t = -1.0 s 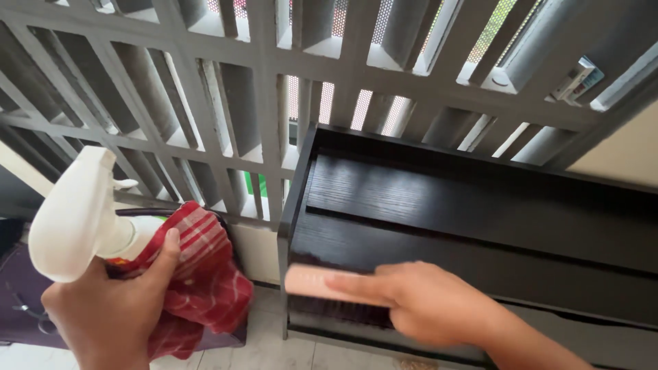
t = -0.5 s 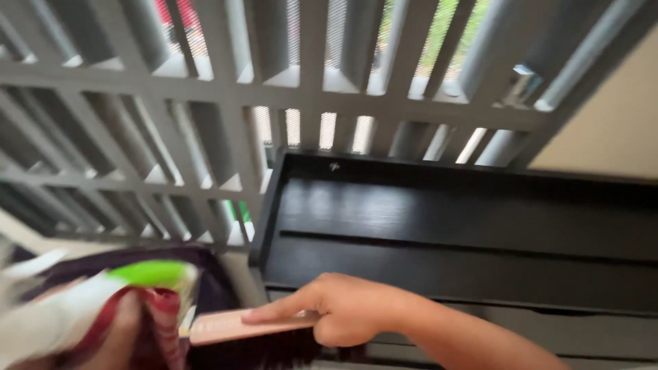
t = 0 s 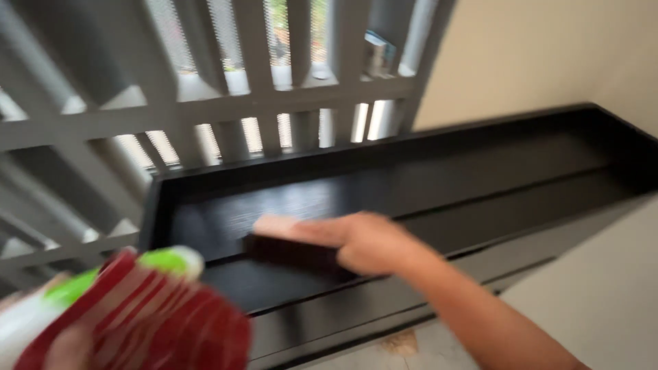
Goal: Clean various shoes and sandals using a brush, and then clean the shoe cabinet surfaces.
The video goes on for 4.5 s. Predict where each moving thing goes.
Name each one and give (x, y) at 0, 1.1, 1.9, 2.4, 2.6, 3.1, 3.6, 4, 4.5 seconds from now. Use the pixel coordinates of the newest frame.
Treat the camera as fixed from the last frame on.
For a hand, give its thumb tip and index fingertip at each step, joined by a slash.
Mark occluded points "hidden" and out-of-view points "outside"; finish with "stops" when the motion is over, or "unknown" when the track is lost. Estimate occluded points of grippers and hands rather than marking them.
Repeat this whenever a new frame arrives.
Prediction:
white and green spray bottle: (67, 300) (416, 106) (476, 116) (469, 115) (466, 113) (457, 120) (447, 140) (412, 129) (415, 104)
red checkered cloth: (149, 319) (378, 217) (404, 220) (406, 227) (407, 225) (400, 220) (394, 229) (401, 225) (382, 229)
pink brush with dark bristles: (306, 242) (639, 191) (611, 131) (604, 168) (645, 136) (522, 199) (517, 199) (554, 198) (556, 201)
left hand: (142, 287)/(102, 268) (416, 135)/(386, 119) (459, 144)/(432, 122) (459, 142)/(437, 116) (460, 140)/(437, 115) (449, 147)/(431, 115) (434, 157)/(432, 121) (426, 145)/(404, 123) (410, 158)/(377, 115)
right hand: (355, 248)/(308, 219) (636, 209)/(650, 178) (621, 145)/(597, 112) (638, 188)/(593, 148) (657, 160)/(631, 125) (571, 223)/(529, 191) (539, 229)/(517, 177) (574, 246)/(552, 187) (562, 209)/(558, 201)

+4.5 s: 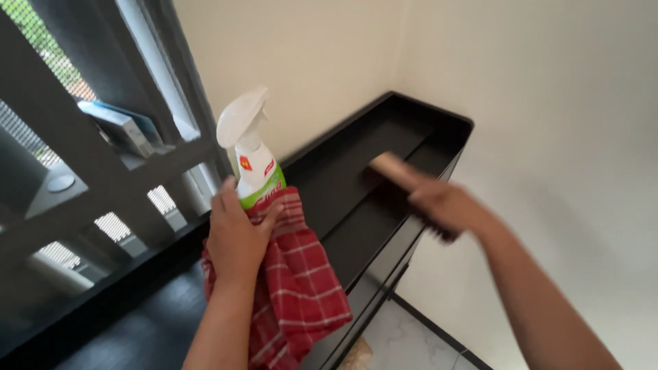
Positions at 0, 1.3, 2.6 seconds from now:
white and green spray bottle: (255, 162) (299, 178) (299, 178)
red checkered cloth: (291, 277) (158, 292) (177, 344)
pink brush with dark bristles: (411, 192) (345, 287) (467, 287)
black tilt-out shoe cabinet drawer: (375, 272) (375, 272) outside
left hand: (280, 207)/(228, 179) (269, 353)/(239, 332) (380, 367)/(383, 363)
right hand: (418, 198)/(413, 190) (362, 309)/(360, 301) (473, 295)/(472, 266)

